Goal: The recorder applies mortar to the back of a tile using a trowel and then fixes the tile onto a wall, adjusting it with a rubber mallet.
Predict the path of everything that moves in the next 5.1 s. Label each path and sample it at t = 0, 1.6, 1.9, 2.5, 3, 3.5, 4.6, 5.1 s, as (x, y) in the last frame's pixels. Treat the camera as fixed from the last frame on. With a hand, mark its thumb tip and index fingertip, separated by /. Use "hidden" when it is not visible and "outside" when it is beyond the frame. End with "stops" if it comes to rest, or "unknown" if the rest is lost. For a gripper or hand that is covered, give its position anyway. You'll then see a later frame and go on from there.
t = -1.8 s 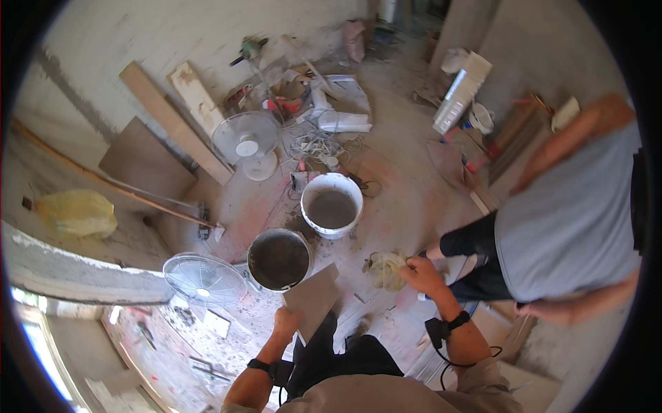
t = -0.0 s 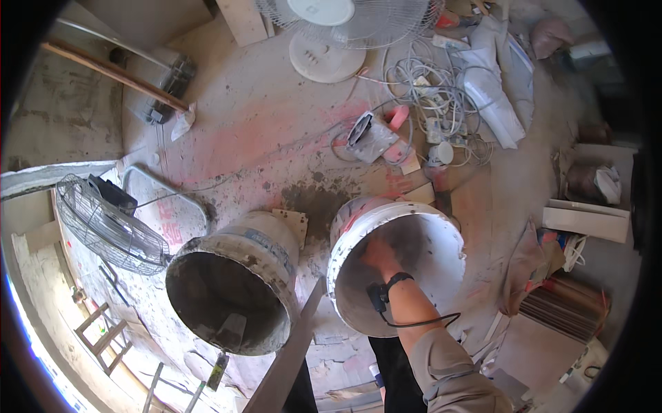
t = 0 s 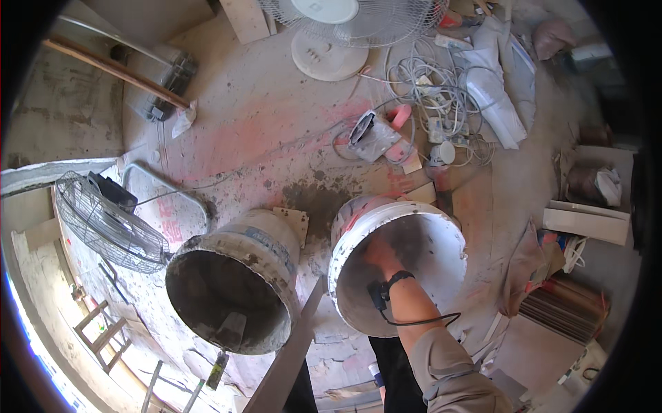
long notched tile: (287, 363) outside outside outside outside outside stops
dirty olive-grey rag: hidden (390, 262) (396, 281) (409, 289) (405, 289) (445, 335) (355, 333) (393, 316)
left hand: outside outside outside (198, 379)/(191, 367) (312, 391)/(304, 367) (392, 312)/(392, 270) (321, 339)/(339, 308) (372, 313)/(376, 298)
right hand: (359, 254)/(365, 230) (397, 270)/(399, 275) (405, 290)/(408, 296) (414, 299)/(416, 303) (411, 299)/(416, 305) (490, 381)/(489, 385) (396, 307)/(377, 298) (391, 347)/(382, 320)

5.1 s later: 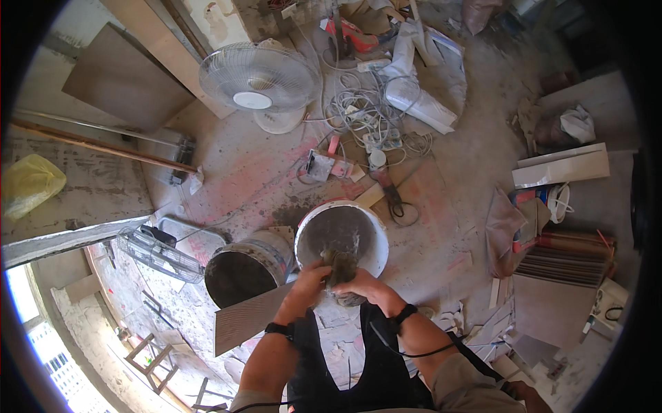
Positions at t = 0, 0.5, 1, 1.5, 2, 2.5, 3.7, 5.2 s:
long notched tile: (251, 318) (251, 318) (251, 318) (251, 318) (251, 318) (251, 318) (257, 319) outside
dirty olive-grey rag: (340, 273) (339, 278) (339, 256) (338, 287) (345, 296) (352, 276) (406, 307) outside
left hand: (329, 273)/(331, 264) (335, 253)/(337, 243) (347, 253)/(335, 237) (316, 260)/(336, 237) (353, 275)/(348, 268) (352, 256)/(349, 252) (240, 317)/(229, 305) outside
right hand: (335, 289)/(332, 275) (352, 280)/(334, 277) (325, 279)/(343, 261) (354, 279)/(327, 291) (332, 301)/(331, 293) (335, 287)/(353, 268) (404, 300)/(402, 290) outside

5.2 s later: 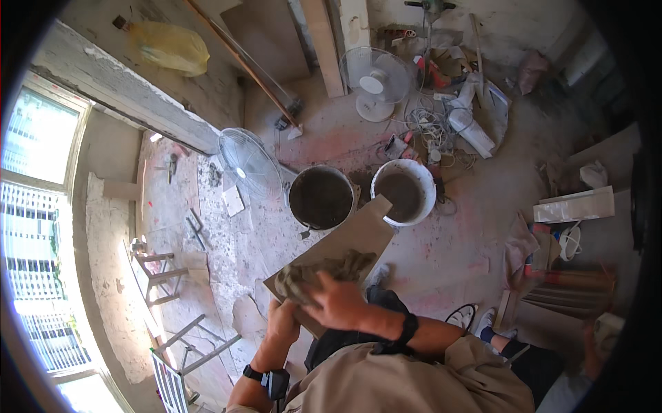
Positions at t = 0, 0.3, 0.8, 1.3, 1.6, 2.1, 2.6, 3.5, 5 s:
long notched tile: (333, 254) (321, 270) (317, 259) (302, 272) (308, 265) (314, 280) (323, 281) (326, 287) (320, 277)
dirty olive-grey rag: (316, 274) (361, 245) (289, 297) (375, 248) (308, 256) (363, 213) (388, 230) (386, 220) (399, 241)
left hand: (297, 298)/(300, 286) (287, 300)/(291, 288) (260, 278)/(275, 280) (269, 293)/(276, 285) (277, 298)/(283, 286) (252, 324)/(253, 314) (256, 330)/(255, 325) (247, 335)/(248, 330) (268, 316)/(274, 307)
right hand: (316, 295)/(313, 280) (358, 263)/(364, 257) (282, 322)/(281, 306) (367, 254)/(374, 249) (304, 276)/(309, 261) (362, 224)/(365, 223) (381, 224)/(385, 230) (389, 225)/(389, 223) (401, 241)/(403, 238)

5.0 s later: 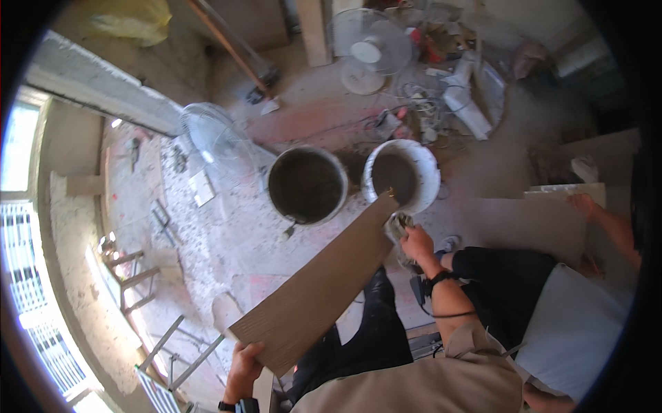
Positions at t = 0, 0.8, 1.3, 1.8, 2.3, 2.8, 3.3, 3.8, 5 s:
long notched tile: (318, 289) (320, 284) (304, 323) (213, 378) (184, 385) (221, 380) (172, 363) (131, 337) (147, 245)
dirty olive-grey rag: (399, 233) (295, 310) (347, 298) (291, 268) (160, 312) (140, 325) (127, 288) (115, 285) (115, 285)
left hand: (260, 342)/(265, 327) (261, 307)/(279, 302) (266, 354)/(269, 337) (208, 394)/(213, 385) (193, 396)/(196, 392) (229, 395)/(234, 394) (182, 385)/(186, 382) (139, 362)/(143, 361) (116, 261)/(124, 246)
right hand: (404, 235)/(405, 231) (316, 330)/(311, 326) (356, 319)/(345, 313) (280, 283)/(279, 273) (146, 321)/(146, 319) (128, 331)/(127, 327) (110, 290)/(111, 285) (131, 272)/(137, 270) (275, 289)/(278, 290)

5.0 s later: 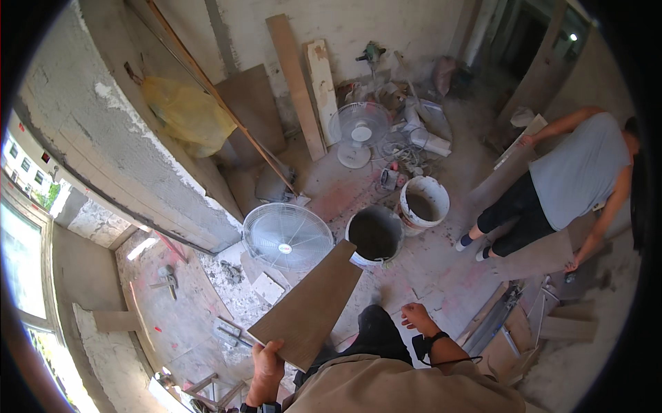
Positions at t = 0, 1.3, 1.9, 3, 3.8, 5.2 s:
long notched tile: (312, 308) (331, 330) (332, 327) (314, 328) (319, 324) (311, 325)
mortar trowel: hidden (383, 229) (376, 260) (338, 281) (297, 307) (331, 318)
left hand: (277, 342)/(277, 327) (271, 399)/(270, 408) (264, 394)/(264, 402) (262, 373)/(269, 371) (261, 368)/(271, 364) (260, 364)/(271, 360)
right hand: (402, 304)/(401, 307) (390, 231)/(391, 234) (375, 265)/(378, 263) (362, 274)/(362, 266) (333, 313)/(331, 305) (351, 324)/(356, 318)

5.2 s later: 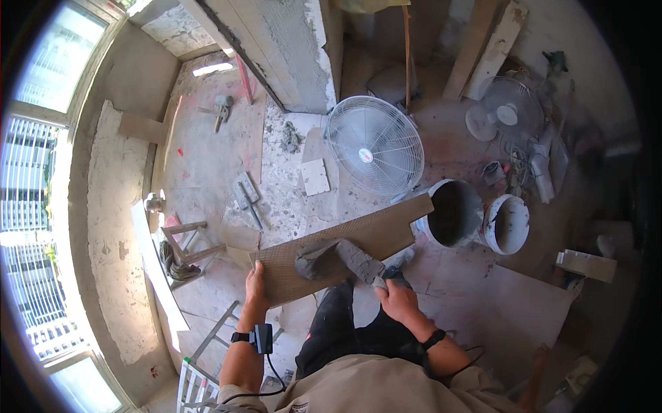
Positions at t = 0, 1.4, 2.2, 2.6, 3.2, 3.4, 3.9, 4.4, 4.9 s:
long notched tile: (336, 254) (328, 230) (333, 209) (335, 203) (340, 237) (336, 234) (324, 215) (329, 206) (326, 206)
mortar trowel: (363, 265) (350, 254) (405, 191) (451, 233) (420, 228) (422, 226) (447, 218) (387, 213) (381, 227)
left hand: (257, 258)/(270, 259) (258, 217)/(269, 220) (248, 184)/(257, 192) (234, 167)/(239, 170) (209, 172)/(207, 185) (211, 174)/(210, 185) (225, 169)/(234, 174) (239, 171)/(248, 177) (245, 178)/(253, 182)
right hand: (376, 287)/(384, 284) (357, 278)/(356, 290) (417, 211)/(406, 228) (445, 249)/(449, 256) (416, 227)/(417, 231) (418, 225)/(419, 228) (443, 236)/(446, 237) (411, 231)/(418, 225) (385, 253)/(393, 257)

